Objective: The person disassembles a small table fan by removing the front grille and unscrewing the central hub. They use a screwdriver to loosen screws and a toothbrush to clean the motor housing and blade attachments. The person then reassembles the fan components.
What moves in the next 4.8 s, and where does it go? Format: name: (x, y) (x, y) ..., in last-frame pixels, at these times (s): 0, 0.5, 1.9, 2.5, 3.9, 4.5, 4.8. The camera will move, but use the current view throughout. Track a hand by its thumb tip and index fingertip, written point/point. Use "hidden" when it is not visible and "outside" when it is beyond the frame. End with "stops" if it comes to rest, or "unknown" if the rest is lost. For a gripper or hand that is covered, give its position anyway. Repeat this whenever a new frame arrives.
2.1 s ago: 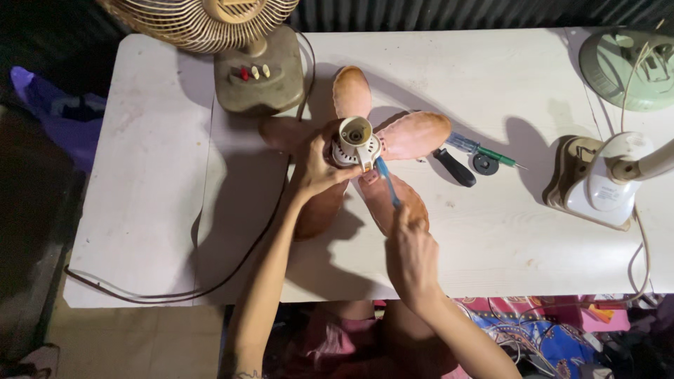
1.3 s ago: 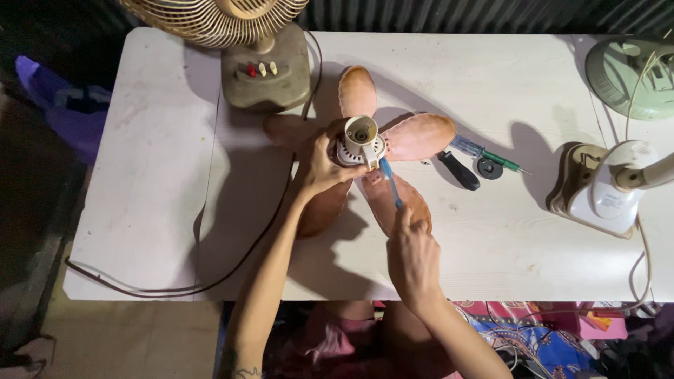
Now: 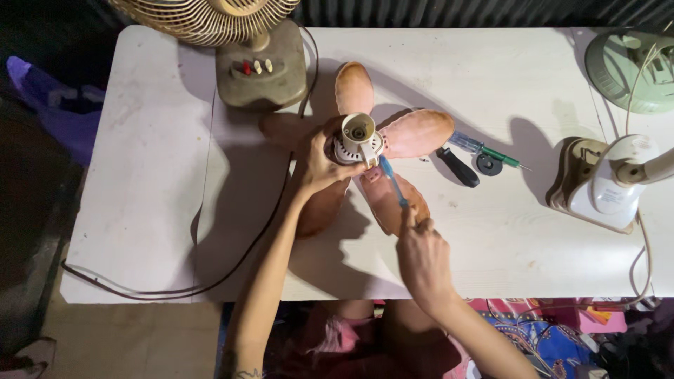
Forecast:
pink five-blade fan with white motor housing: (357, 143) (357, 147) (355, 143) (355, 145) (355, 144) (364, 148) (409, 142)
blue toothbrush: (399, 194) (414, 199) (385, 196) (385, 200) (472, 171) (467, 192) (481, 191)
left hand: (365, 163)/(353, 124) (365, 164)/(353, 124) (363, 164)/(351, 123) (365, 164)/(352, 123) (363, 164)/(348, 123) (372, 167)/(364, 126) (412, 190)/(434, 137)
right hand: (413, 232)/(415, 208) (427, 219)/(433, 212) (387, 236)/(399, 210) (391, 242)/(401, 217) (478, 198)/(486, 201) (473, 205)/(478, 199) (464, 193)/(469, 182)

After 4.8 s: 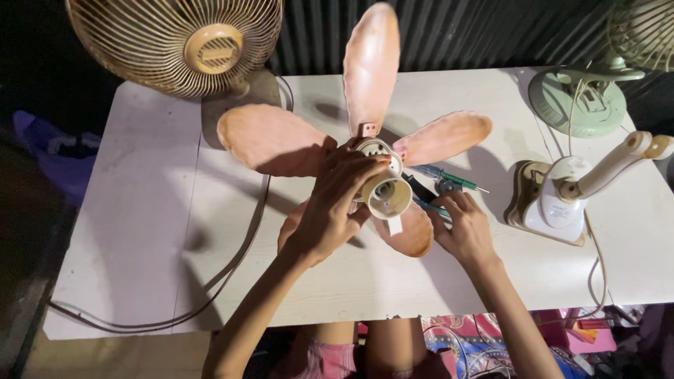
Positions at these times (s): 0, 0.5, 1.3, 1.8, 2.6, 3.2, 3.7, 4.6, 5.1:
pink five-blade fan with white motor housing: (369, 168) (396, 140) (404, 110) (411, 113) (387, 127) (377, 133) (375, 136) (389, 137) (388, 136)
blue toothbrush: (438, 210) (432, 170) stops
left hand: (377, 210)/(385, 163) (391, 190)/(424, 136) (409, 146)/(419, 98) (387, 132)/(381, 80) (398, 141)/(389, 101) (378, 134)/(382, 104) (378, 133)/(377, 111) (375, 137)/(366, 118) (373, 126)/(364, 110)
right hand: (433, 215)/(436, 204) (452, 189)/(434, 153) (425, 125)/(411, 109) (439, 129)/(429, 107) (411, 130)/(411, 133) (404, 131)/(399, 130) (404, 131)/(400, 129) (421, 136)/(411, 122) (421, 140)/(419, 133)

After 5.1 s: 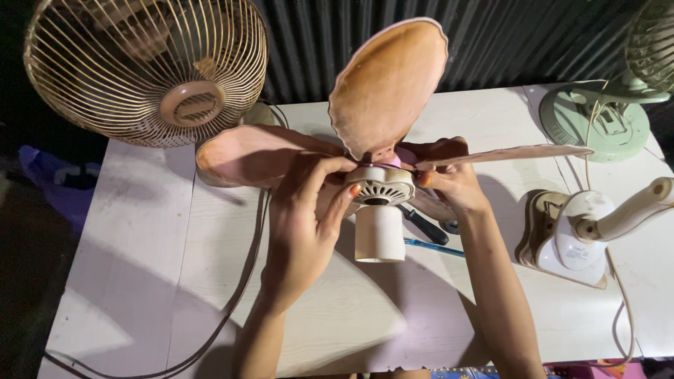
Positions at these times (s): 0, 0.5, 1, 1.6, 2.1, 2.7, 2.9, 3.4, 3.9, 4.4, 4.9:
pink five-blade fan with white motor housing: (379, 181) (380, 176) (383, 175) (377, 176) (377, 176) (372, 169) (372, 171) (380, 178) (373, 181) (371, 182) (411, 124)
left hand: (356, 183)/(346, 166) (359, 177)/(347, 161) (369, 188)/(357, 162) (415, 206)/(346, 159) (404, 209)/(359, 165) (398, 196)/(339, 145) (395, 201)/(345, 146) (405, 217)/(357, 149) (401, 227)/(356, 151) (391, 223)/(350, 147) (311, 150)/(318, 140)
right hand: (418, 178)/(417, 167) (415, 168)/(405, 159) (418, 171)/(406, 154) (407, 188)/(411, 156) (407, 194)/(416, 160) (402, 185)/(404, 138) (402, 184)/(409, 139) (406, 195)/(430, 149) (408, 201)/(422, 157) (403, 205)/(411, 173) (465, 123)/(447, 115)

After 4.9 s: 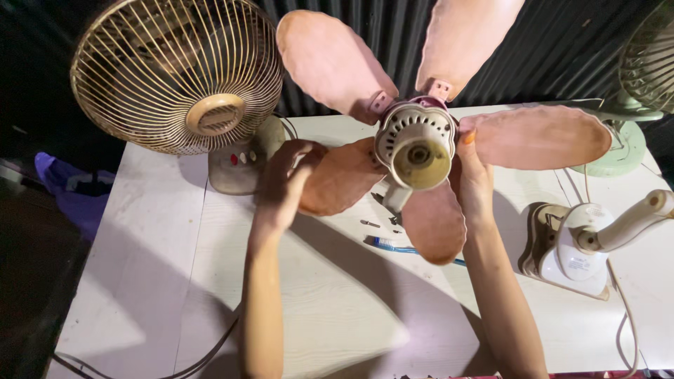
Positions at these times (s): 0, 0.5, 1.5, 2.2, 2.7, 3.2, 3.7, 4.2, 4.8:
pink five-blade fan with white motor housing: (415, 135) (379, 185) (333, 158) (342, 163) (340, 168) (326, 152) (327, 155) (335, 172) (336, 176)
green and clear blue tester screwdriver: hidden hidden (459, 227) (565, 157) (481, 210) (469, 204) stops
black-handled screwdriver: (385, 204) (385, 204) (385, 204) (385, 204) (385, 204) (385, 204) (492, 177) (419, 236) (419, 231)
left hand: (321, 157)/(326, 148) (356, 208)/(369, 192) (312, 183)/(316, 161) (315, 182)/(323, 160) (304, 178)/(317, 163) (282, 161)/(301, 152) (289, 169)/(308, 161) (327, 211)/(320, 176) (336, 219)/(318, 176)
right hand: (467, 134)/(449, 127) (419, 170)/(410, 160) (447, 226)/(452, 212) (608, 149)/(601, 155) (470, 203)/(488, 205) (421, 226)/(436, 208) (495, 175)/(487, 175) (441, 242)/(415, 238) (438, 237)/(412, 234)

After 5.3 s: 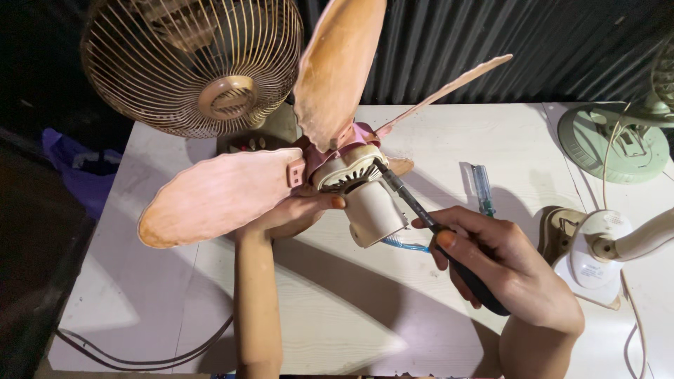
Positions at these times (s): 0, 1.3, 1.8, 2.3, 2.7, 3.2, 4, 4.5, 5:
pink five-blade fan with white motor housing: (348, 166) (353, 158) (361, 141) (361, 142) (358, 145) (358, 159) (362, 162) stops
black-handled screwdriver: (436, 231) (440, 225) (441, 167) (428, 174) (419, 181) (412, 193) (410, 200) (416, 205) (419, 202)
left hand: (342, 207)/(330, 156) (361, 201)/(362, 128) (371, 163)/(366, 133) (362, 166)/(358, 158) (357, 169)/(351, 173) (331, 176)/(339, 178) (339, 98)/(323, 85) (337, 109)/(335, 108) (335, 111)/(335, 104)
right hand: (448, 237)/(424, 226) (441, 242)/(468, 233) (435, 174)/(446, 178) (425, 181)/(443, 174) (417, 193)/(435, 181) (407, 207)/(429, 201) (407, 214)/(424, 205) (415, 216)/(433, 219) (412, 211)/(434, 220)

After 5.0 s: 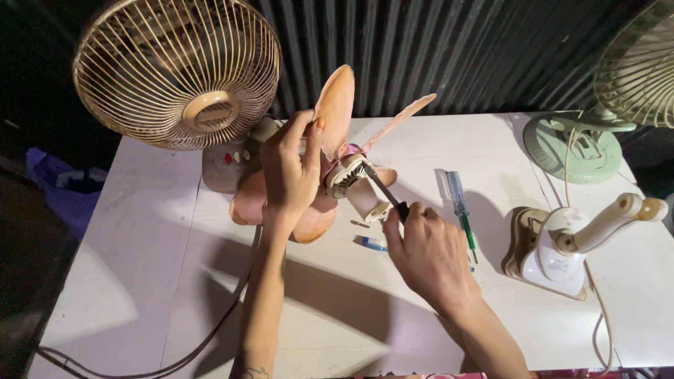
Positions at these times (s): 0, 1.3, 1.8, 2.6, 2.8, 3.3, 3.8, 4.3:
right hand: (393, 216)/(413, 224) (395, 210)/(412, 227) (396, 205)/(412, 218) (394, 210)/(411, 229) (394, 215)/(422, 212) (393, 215)/(414, 222) (393, 212)/(416, 222) (393, 214)/(418, 212)

